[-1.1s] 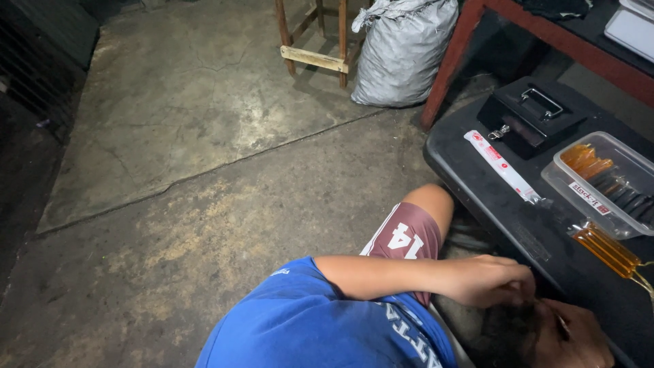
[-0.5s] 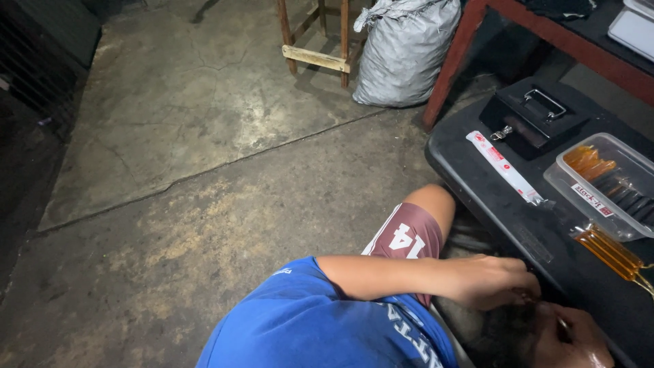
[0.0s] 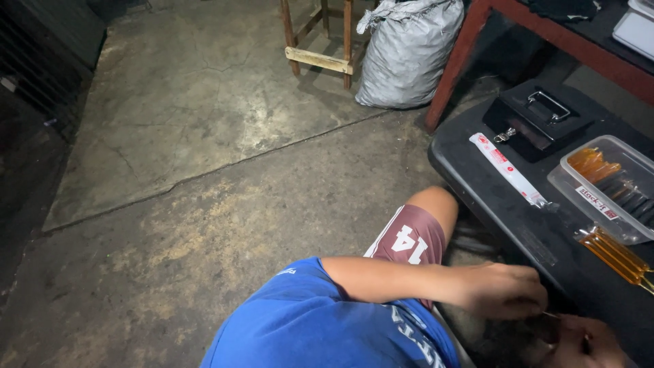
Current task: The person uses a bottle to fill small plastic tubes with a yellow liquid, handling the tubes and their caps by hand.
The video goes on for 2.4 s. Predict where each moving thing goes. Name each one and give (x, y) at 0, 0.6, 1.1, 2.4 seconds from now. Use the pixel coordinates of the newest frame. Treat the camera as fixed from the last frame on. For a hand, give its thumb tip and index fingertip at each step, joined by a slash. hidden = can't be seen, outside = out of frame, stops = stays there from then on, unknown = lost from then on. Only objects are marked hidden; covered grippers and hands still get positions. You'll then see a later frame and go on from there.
small plastic tube of yellow liquid: (548, 316) (550, 325) (557, 322) (616, 277)
left hand: (533, 310)/(542, 309) (539, 317)/(551, 318) (539, 313)/(556, 307) (592, 262)/(597, 257)
right hand: (570, 325)/(557, 319) (572, 317)/(552, 314) (572, 335)/(562, 320) outside

